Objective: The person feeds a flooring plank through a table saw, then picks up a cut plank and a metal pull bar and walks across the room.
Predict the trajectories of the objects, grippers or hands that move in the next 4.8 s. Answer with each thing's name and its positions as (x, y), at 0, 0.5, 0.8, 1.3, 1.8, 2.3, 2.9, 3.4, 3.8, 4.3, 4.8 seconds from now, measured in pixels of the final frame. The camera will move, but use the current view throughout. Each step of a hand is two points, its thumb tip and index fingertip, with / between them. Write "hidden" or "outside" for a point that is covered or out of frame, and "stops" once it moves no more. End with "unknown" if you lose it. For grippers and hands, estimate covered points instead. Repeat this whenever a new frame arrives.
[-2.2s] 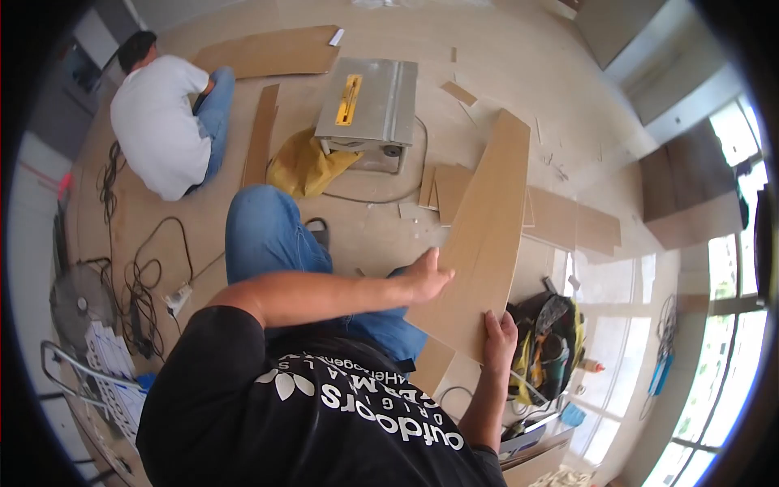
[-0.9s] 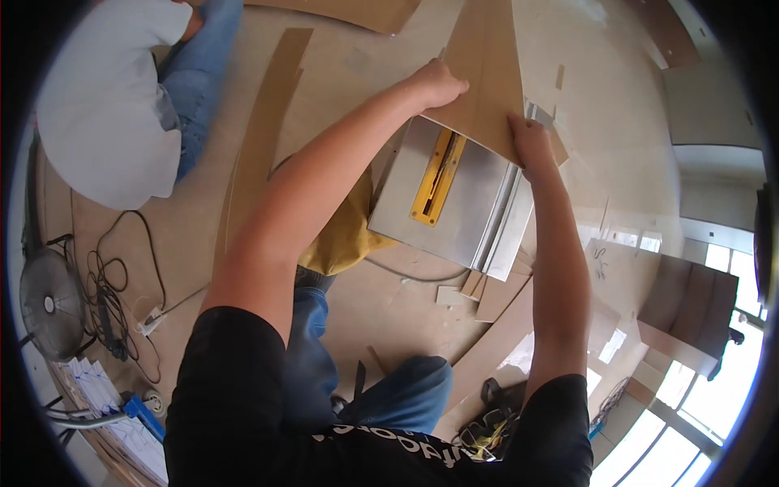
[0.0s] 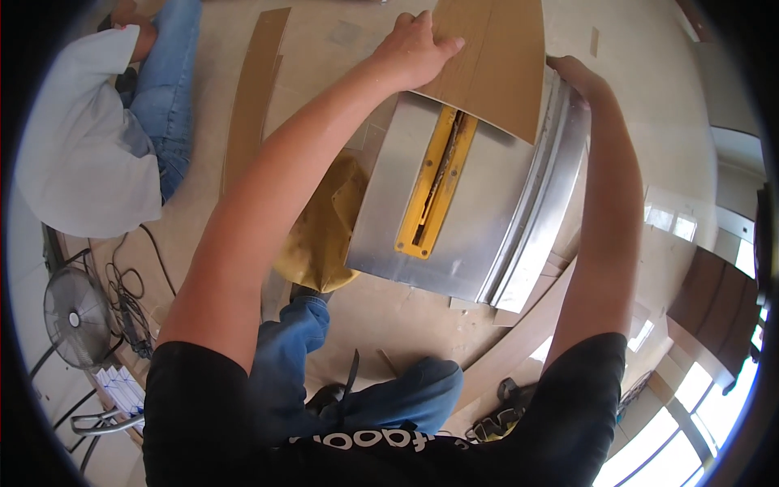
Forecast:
wood-look flooring plank: (489, 58) (495, 57) (494, 57) (494, 70) (488, 71) (486, 73) (480, 73) (480, 75) (479, 82) (476, 90) (478, 94)
left hand: (459, 46)/(426, 19) (467, 48)/(428, 12) (466, 49)/(430, 17) (469, 53)/(435, 22) (458, 50)/(425, 16) (454, 51)/(421, 17) (455, 59)/(420, 23) (453, 73)/(417, 36) (448, 83)/(414, 44) (443, 97)/(410, 56) (437, 116)/(405, 72)
right hand: (541, 64)/(535, 77) (542, 91)/(544, 95) (548, 99)/(543, 97) (547, 105)/(543, 98) (543, 99)/(538, 94) (540, 100)/(535, 95) (539, 106)/(534, 101) (535, 120)/(533, 113) (534, 132)/(531, 123) (528, 145)/(529, 132) (525, 166)/(527, 150)

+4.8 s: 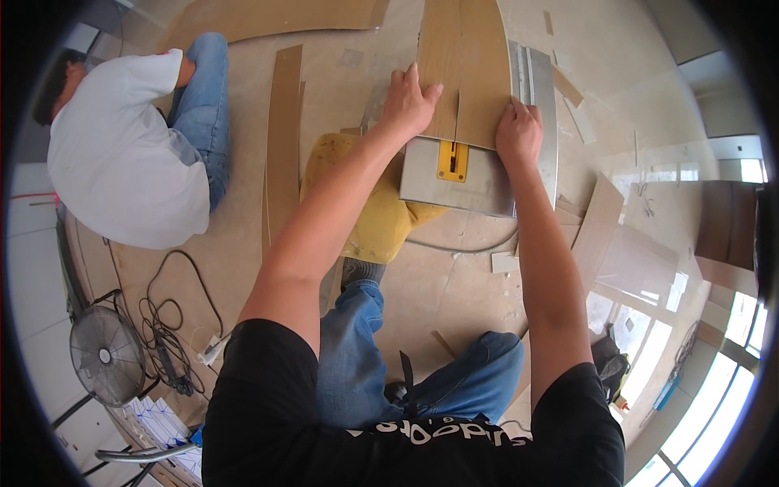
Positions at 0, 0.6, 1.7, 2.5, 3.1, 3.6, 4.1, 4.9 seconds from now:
wood-look flooring plank: (464, 66) (463, 74) (470, 93) (463, 104) (459, 118) (455, 130) (457, 141) (453, 152)
left hand: (440, 87)/(410, 65) (437, 101)/(408, 76) (435, 139)/(409, 110) (437, 103)/(408, 82) (435, 86)/(408, 68) (429, 108)/(402, 83) (433, 90)/(405, 71) (424, 94)/(399, 73)
right hand: (512, 106)/(510, 98) (511, 122)/(510, 113) (512, 165)/(512, 154) (504, 190)/(507, 174) (501, 209)/(506, 194) (492, 235)/(499, 217) (491, 253)/(499, 233) (483, 287)/(493, 267)

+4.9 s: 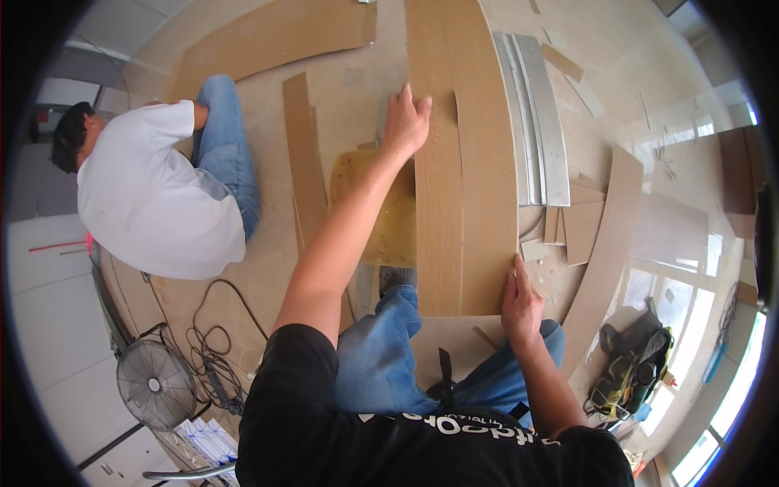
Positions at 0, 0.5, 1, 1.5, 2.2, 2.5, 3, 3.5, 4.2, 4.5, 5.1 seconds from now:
wood-look flooring plank: (465, 152) (468, 165) (469, 171) (471, 180) (469, 180) (471, 189) (471, 196) (472, 208) (477, 223) (467, 222) (475, 223)
left hand: (429, 102)/(403, 86) (434, 117)/(408, 95) (435, 97)/(409, 81) (438, 119)/(411, 98) (436, 122)/(409, 101) (441, 134)/(414, 111) (437, 105)/(411, 88) (439, 130)/(411, 111) (440, 154)/(413, 130) (434, 160)/(406, 137) (442, 177)/(414, 150)
right hand: (513, 276)/(520, 256) (513, 300)/(519, 280) (511, 313)/(519, 292) (509, 333)/(518, 314) (502, 256)/(503, 253) (502, 270)/(502, 267) (501, 278)/(501, 277) (499, 303)/(497, 300) (497, 325)/(496, 321) (498, 311)/(506, 326) (502, 311)/(509, 331)

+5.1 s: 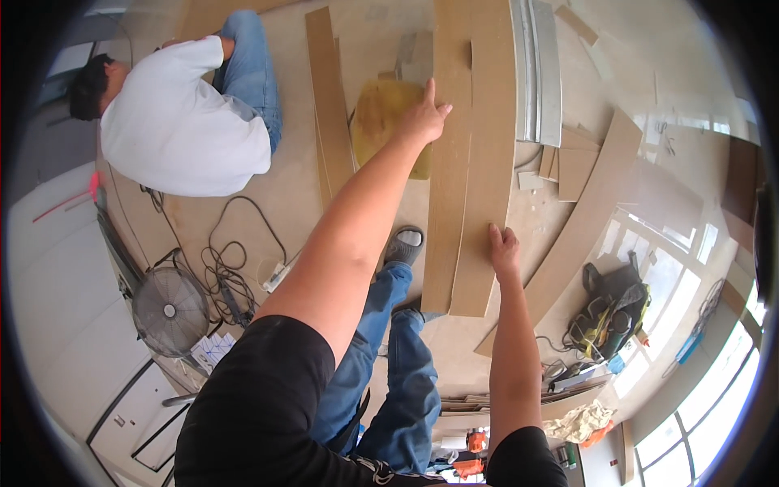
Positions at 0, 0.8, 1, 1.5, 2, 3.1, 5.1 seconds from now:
wood-look flooring plank: (475, 146) (472, 153) (474, 155) (476, 160) (477, 173) (477, 196) (476, 212)
left hand: (449, 106)/(426, 82) (446, 129)/(424, 100) (447, 134)/(426, 104) (446, 150)/(426, 120) (446, 165)/(425, 136) (441, 197)/(422, 168) (436, 265)/(419, 238)
right hand: (493, 223)/(499, 242) (487, 242)/(492, 258) (487, 248)/(492, 262) (485, 260)/(490, 274) (484, 272)/(489, 286) (476, 296)/(481, 309) (466, 343)/(471, 353)

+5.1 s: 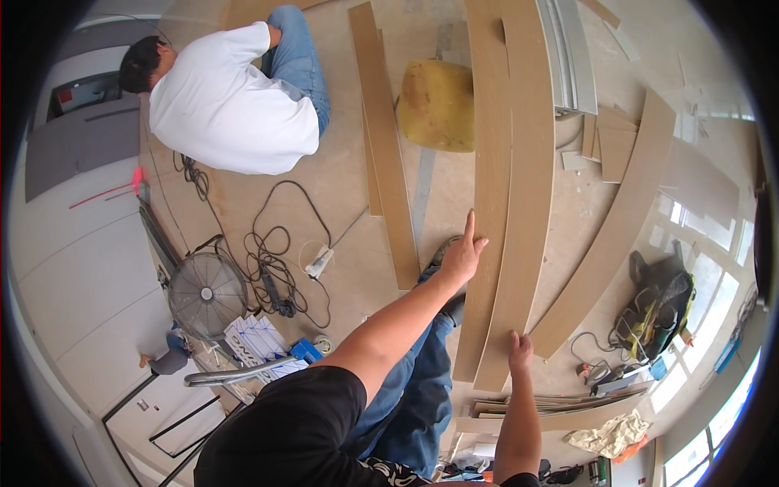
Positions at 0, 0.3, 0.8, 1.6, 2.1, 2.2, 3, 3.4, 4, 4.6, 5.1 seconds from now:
wood-look flooring plank: (523, 189) (525, 194) (526, 196) (527, 199) (528, 202) (530, 204) (529, 208) (530, 224) (608, 226) (607, 201) (611, 291)
narrow wood-look plank strip: hidden hidden hidden hidden hidden hidden (486, 200) (486, 207) (508, 127) (562, 156) (621, 401)
left hand: (485, 239)/(467, 211) (484, 252)/(467, 224) (483, 265)/(467, 237) (482, 280)/(465, 253) (481, 288)/(465, 262) (481, 289)/(466, 263) (475, 297)/(459, 272) (461, 292)/(461, 299) (483, 232)/(479, 235) (562, 146)/(561, 147) (586, 277)/(609, 245)
right hand: (513, 331)/(517, 344) (510, 339)/(514, 351) (507, 347)/(510, 356) (505, 359)/(508, 368) (503, 364)/(506, 372) (504, 365)/(506, 373) (501, 371)/(505, 378) (518, 374)/(516, 390) (578, 321)/(568, 332) (561, 242)/(559, 230) (607, 312)/(596, 315)

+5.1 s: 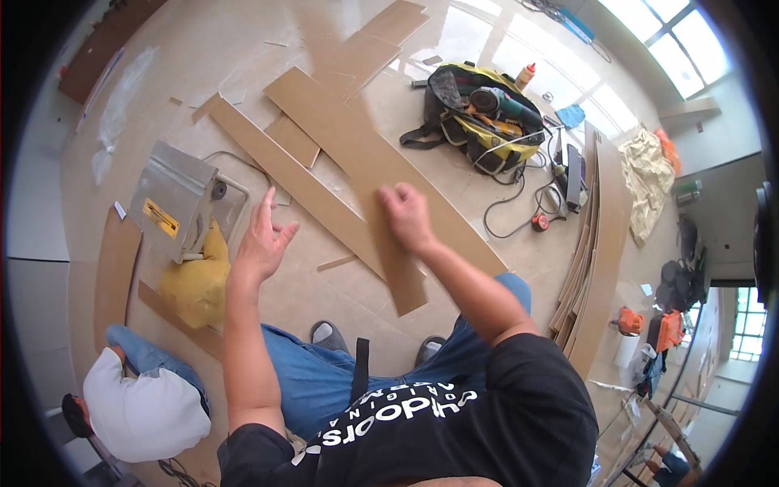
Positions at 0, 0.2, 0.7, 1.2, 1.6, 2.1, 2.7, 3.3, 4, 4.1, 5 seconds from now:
narrow wood-look plank strip: (368, 170) (462, 125) (496, 139) (505, 142) stops
wide wood-look flooring plank: (371, 158) (371, 158) (371, 158) (399, 204) (396, 183) (392, 168) (244, 160) (158, 182) (171, 179) stops
left hand: (293, 222)/(267, 190) (276, 254)/(255, 218) (258, 315)/(240, 278) (271, 338)/(249, 306) (330, 314)/(311, 286) (453, 276)/(450, 282) (179, 234)/(188, 229) (127, 221)/(135, 216) (136, 212)/(135, 218) stops
right hand: (382, 191)/(393, 206) (469, 132)/(471, 145) (501, 147)/(512, 141) (477, 258)/(488, 242) (490, 252)/(495, 259) (489, 222)/(490, 231) (225, 155)/(234, 168) (145, 174)/(153, 175) (151, 171)/(156, 168) stops

